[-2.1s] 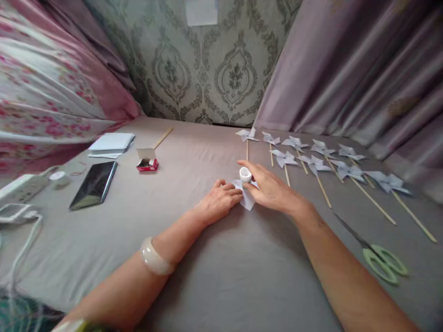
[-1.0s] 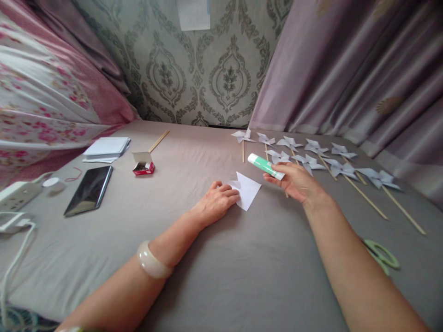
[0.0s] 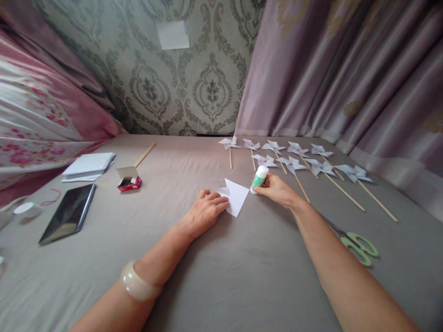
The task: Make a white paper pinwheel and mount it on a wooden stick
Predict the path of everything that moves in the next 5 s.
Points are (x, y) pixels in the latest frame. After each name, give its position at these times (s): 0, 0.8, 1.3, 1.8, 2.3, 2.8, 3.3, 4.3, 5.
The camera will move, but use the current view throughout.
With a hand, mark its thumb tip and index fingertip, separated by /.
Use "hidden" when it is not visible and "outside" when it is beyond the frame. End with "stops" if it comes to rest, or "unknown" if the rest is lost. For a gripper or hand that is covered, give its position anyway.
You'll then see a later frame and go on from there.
right hand: (252, 189)/(254, 181) (243, 221)/(240, 210) (246, 204)/(235, 201) (240, 205)/(232, 205) (242, 212)/(236, 203) (238, 204)/(237, 207) (235, 200)/(233, 202) (235, 198)/(233, 198) (234, 198)/(230, 202)

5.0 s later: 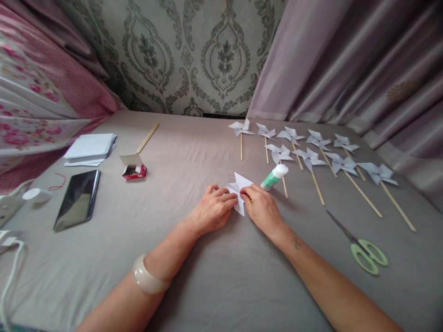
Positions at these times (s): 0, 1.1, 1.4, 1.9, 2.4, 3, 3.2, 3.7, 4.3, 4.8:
green and white glue stick: (274, 177) (274, 177) (274, 177) (274, 177) (274, 177) (274, 177) (273, 177) (268, 198) (252, 193) (237, 190)
left hand: (232, 207)/(239, 206) (236, 212)/(237, 214) (245, 215)/(239, 214) (243, 214)/(237, 214) (234, 210)/(235, 208) (216, 207)/(225, 199) (216, 201)/(226, 199) (221, 196)/(234, 197) (221, 200)/(233, 200) (222, 201)/(235, 201)
right hand: (243, 194)/(239, 197) (244, 194)/(240, 199) (245, 196)/(238, 196) (260, 199)/(250, 194) (243, 205)/(240, 206) (269, 188)/(282, 175) (263, 182)/(267, 176) (270, 206)/(263, 192) (252, 195)/(250, 182) (240, 192)/(232, 178)

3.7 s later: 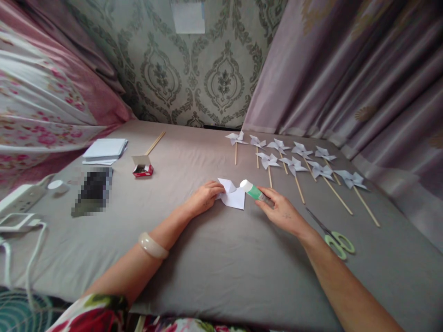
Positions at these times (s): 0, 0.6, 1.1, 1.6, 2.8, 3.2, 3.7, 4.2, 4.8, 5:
green and white glue stick: (254, 192) (241, 186) (230, 184) (227, 184) (260, 177) (259, 188) (255, 186) (263, 179) (266, 182) (266, 182)
left hand: (217, 193)/(228, 195) (217, 196)/(227, 197) (217, 198)/(228, 198) (217, 198)/(228, 197) (216, 201)/(225, 197) (221, 199)/(224, 200) (224, 201)/(226, 204) stops
right hand: (257, 200)/(252, 190) (241, 190)/(240, 180) (232, 187)/(226, 177) (230, 187)/(222, 176) (266, 180)/(257, 183) (257, 199)/(252, 187) (253, 195)/(254, 184) (256, 187)/(260, 178) (260, 189)/(271, 185) (250, 195)/(251, 197)

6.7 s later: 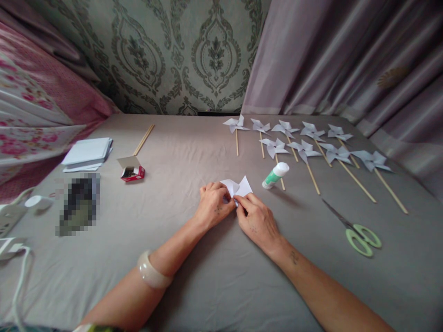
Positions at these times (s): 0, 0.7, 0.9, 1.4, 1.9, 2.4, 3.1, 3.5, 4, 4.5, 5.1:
green and white glue stick: (276, 176) (276, 176) (276, 176) (276, 176) (276, 176) (276, 176) (274, 175) (275, 175) (264, 183) (251, 190) (236, 191)
left hand: (232, 199)/(230, 203) (232, 199)/(230, 203) (232, 199)/(230, 203) (230, 198)/(229, 200) (224, 193)/(224, 195) (236, 210)/(239, 206) (230, 203)/(235, 203) stops
right hand: (241, 205)/(232, 197) (240, 204)/(232, 197) (240, 204)/(232, 196) (240, 203)/(233, 202) (240, 199)/(233, 199) (242, 197)/(233, 192) (264, 184)/(271, 175) (266, 183)/(268, 180) (265, 191)/(262, 180) (261, 190)/(251, 185) (245, 188)/(238, 188)

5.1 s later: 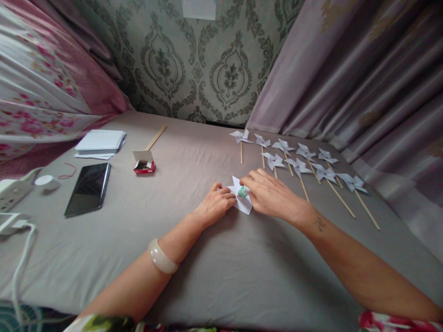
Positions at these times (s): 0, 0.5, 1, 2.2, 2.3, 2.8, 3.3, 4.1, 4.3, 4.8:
green and white glue stick: (244, 191) (242, 189) (243, 188) hidden hidden (315, 157) (288, 176) (281, 179) stops
right hand: (251, 190)/(244, 190) (244, 187)/(238, 186) (245, 185)/(242, 182) (238, 186)/(236, 190) (238, 186)/(236, 190) (328, 161)/(308, 164) (277, 184)/(276, 185) (270, 184)/(274, 188) stops

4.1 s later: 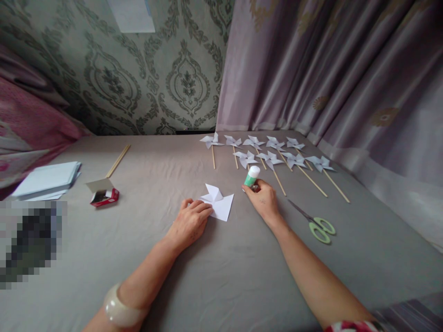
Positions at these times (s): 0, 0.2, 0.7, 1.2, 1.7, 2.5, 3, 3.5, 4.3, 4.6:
right hand: (244, 186)/(249, 188) (243, 185)/(248, 187) (243, 186)/(249, 187) (242, 197)/(247, 198) (233, 214)/(224, 210) (224, 215)/(220, 218) (220, 205)/(217, 206) stops

